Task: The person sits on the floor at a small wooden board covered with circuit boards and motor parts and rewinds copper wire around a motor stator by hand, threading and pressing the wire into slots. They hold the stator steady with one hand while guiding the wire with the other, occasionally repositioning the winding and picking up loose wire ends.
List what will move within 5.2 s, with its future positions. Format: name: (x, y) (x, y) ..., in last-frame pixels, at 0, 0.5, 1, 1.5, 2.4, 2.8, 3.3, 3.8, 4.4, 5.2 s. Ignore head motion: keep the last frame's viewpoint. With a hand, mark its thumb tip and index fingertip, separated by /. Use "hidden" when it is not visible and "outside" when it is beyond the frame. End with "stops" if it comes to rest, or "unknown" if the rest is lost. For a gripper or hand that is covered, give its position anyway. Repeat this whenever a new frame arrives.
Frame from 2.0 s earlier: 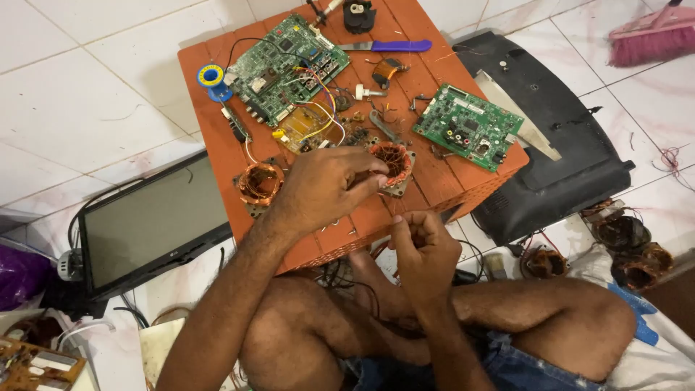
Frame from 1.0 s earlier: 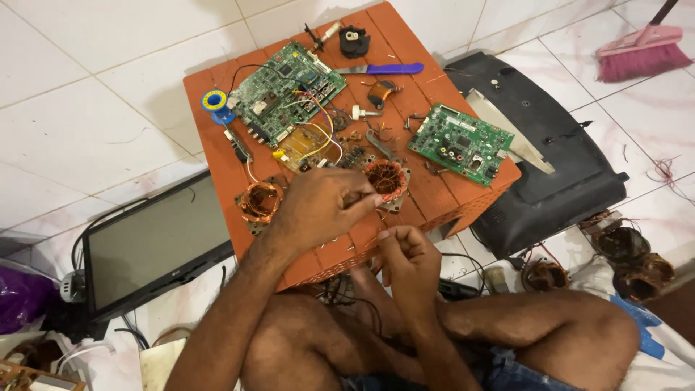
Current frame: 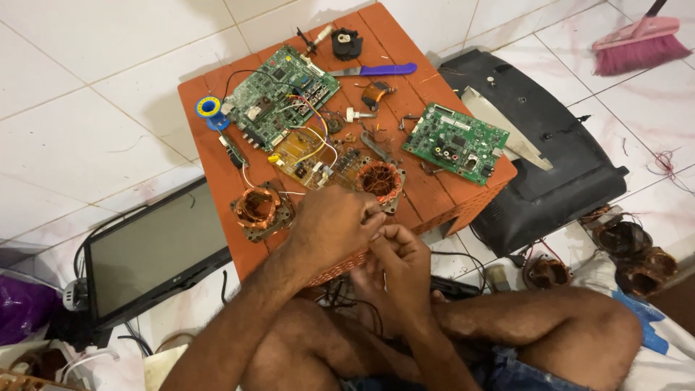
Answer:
thin copper wire strand: (381, 226) (380, 226) (380, 227) (380, 228) (387, 213) stops
left hand: (377, 222)/(369, 227) (376, 216)/(366, 223) (376, 219)/(364, 226) (375, 216)/(362, 221) (374, 194)/(376, 191) (370, 193)/(372, 187) (368, 190)/(372, 185) (371, 192)/(372, 187) (369, 193)/(371, 190) (367, 195)/(364, 195)
right hand: (372, 233)/(369, 240) (372, 232)/(368, 239) (370, 235)/(367, 239) (372, 238)/(369, 239) (396, 227)/(393, 232) (400, 225)/(399, 229) (402, 225)/(401, 230) (405, 224)/(402, 232) (406, 222)/(397, 233) (406, 219)/(396, 230)

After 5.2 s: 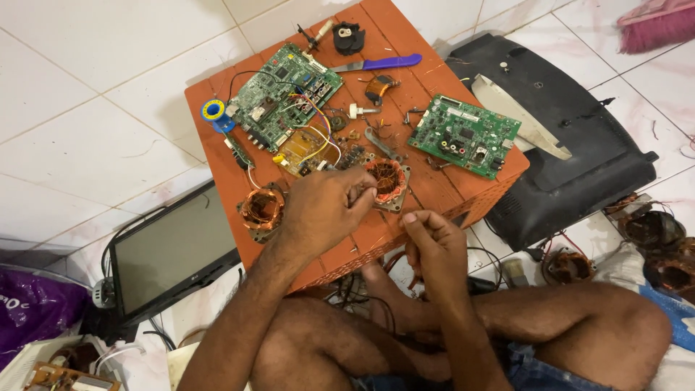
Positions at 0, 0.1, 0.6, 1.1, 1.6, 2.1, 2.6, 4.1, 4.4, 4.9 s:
thin copper wire strand: (392, 207) (391, 208) (391, 206) (392, 205) (401, 199) (408, 195) stops

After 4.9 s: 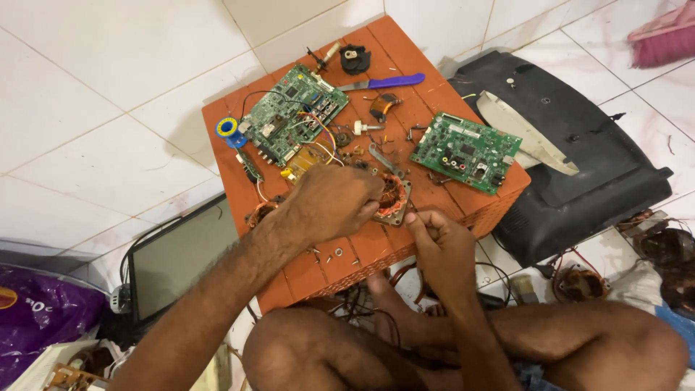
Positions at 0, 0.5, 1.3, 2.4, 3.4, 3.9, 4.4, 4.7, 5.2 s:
left hand: (373, 204)/(364, 205) (376, 206)/(368, 200) (375, 205)/(368, 200) (395, 199)/(368, 202) (378, 210)/(363, 205) (379, 204)/(368, 203) (380, 206)/(376, 205) (376, 205)/(372, 205) (379, 212)/(377, 208)

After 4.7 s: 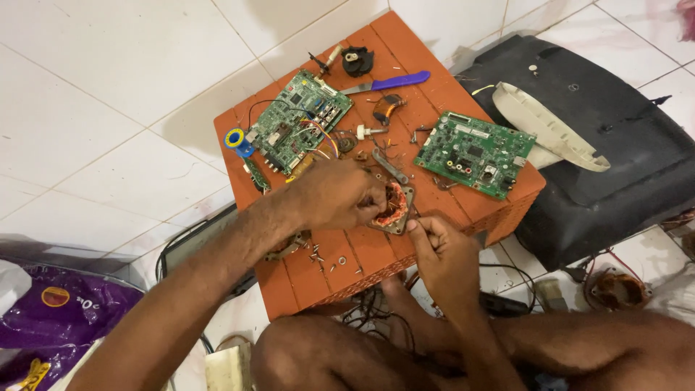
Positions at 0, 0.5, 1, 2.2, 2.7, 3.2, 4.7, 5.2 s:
left hand: (373, 213)/(369, 212) (376, 220)/(375, 215) (376, 214)/(371, 213) (384, 221)/(379, 219) (371, 211)/(374, 214) (366, 210)/(368, 211) (368, 215)/(374, 216) (367, 216)/(369, 222)

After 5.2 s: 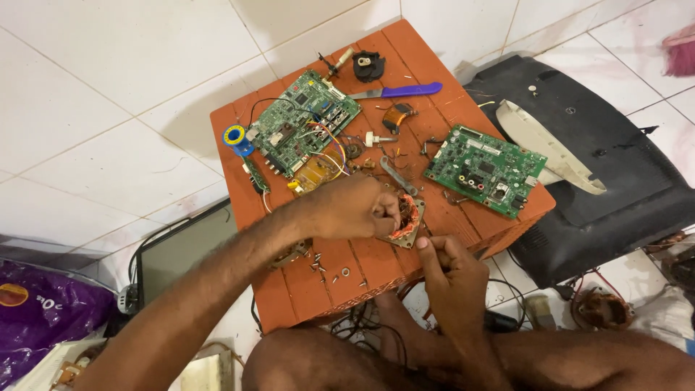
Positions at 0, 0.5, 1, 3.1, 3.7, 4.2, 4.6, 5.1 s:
motor stator with reddish copper windings: (404, 219) (403, 218) (407, 219) (377, 233) (377, 233) (385, 216) (383, 219) (377, 210)
thin copper wire strand: (421, 229) (404, 242) (407, 236) (368, 170) (362, 175) (364, 174) (377, 163) (415, 144)
left hand: (384, 226)/(384, 232) (386, 237)/(388, 233) (389, 227)/(388, 232) (358, 135)/(372, 162) (340, 159)/(344, 157) (414, 230)/(365, 194) (392, 244)/(385, 192) (395, 236)/(380, 179)
right hand: (421, 244)/(419, 254) (411, 256)/(415, 260) (412, 252)/(418, 260) outside (368, 164)/(359, 165) (363, 143)/(356, 144) (376, 120)/(370, 127) (434, 104)/(428, 107)

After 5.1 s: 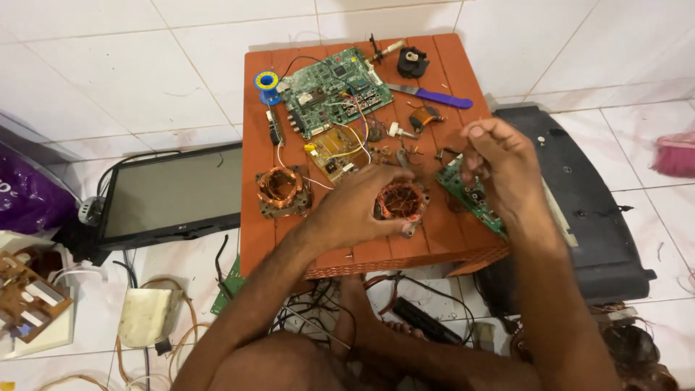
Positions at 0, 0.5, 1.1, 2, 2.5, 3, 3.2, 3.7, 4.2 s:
thin copper wire strand: (445, 157) (480, 183) (492, 179) (441, 190) (453, 204) (466, 201) (452, 194) (438, 186) (435, 190)
left hand: (409, 231)/(407, 178) (397, 221)/(391, 189) (414, 200)/(409, 197) (416, 181)/(410, 182) (411, 181)/(412, 177) (423, 196)/(434, 188) (426, 198)/(435, 190) (416, 190)/(421, 181) (404, 196)/(412, 200)
right hand: (474, 128)/(467, 129) (532, 167)/(520, 167) (571, 162)/(559, 160) (477, 211)/(471, 206) (503, 234)/(495, 223) (515, 231)/(505, 214) (482, 222)/(478, 178) (465, 197)/(458, 191) (464, 204)/(454, 197)

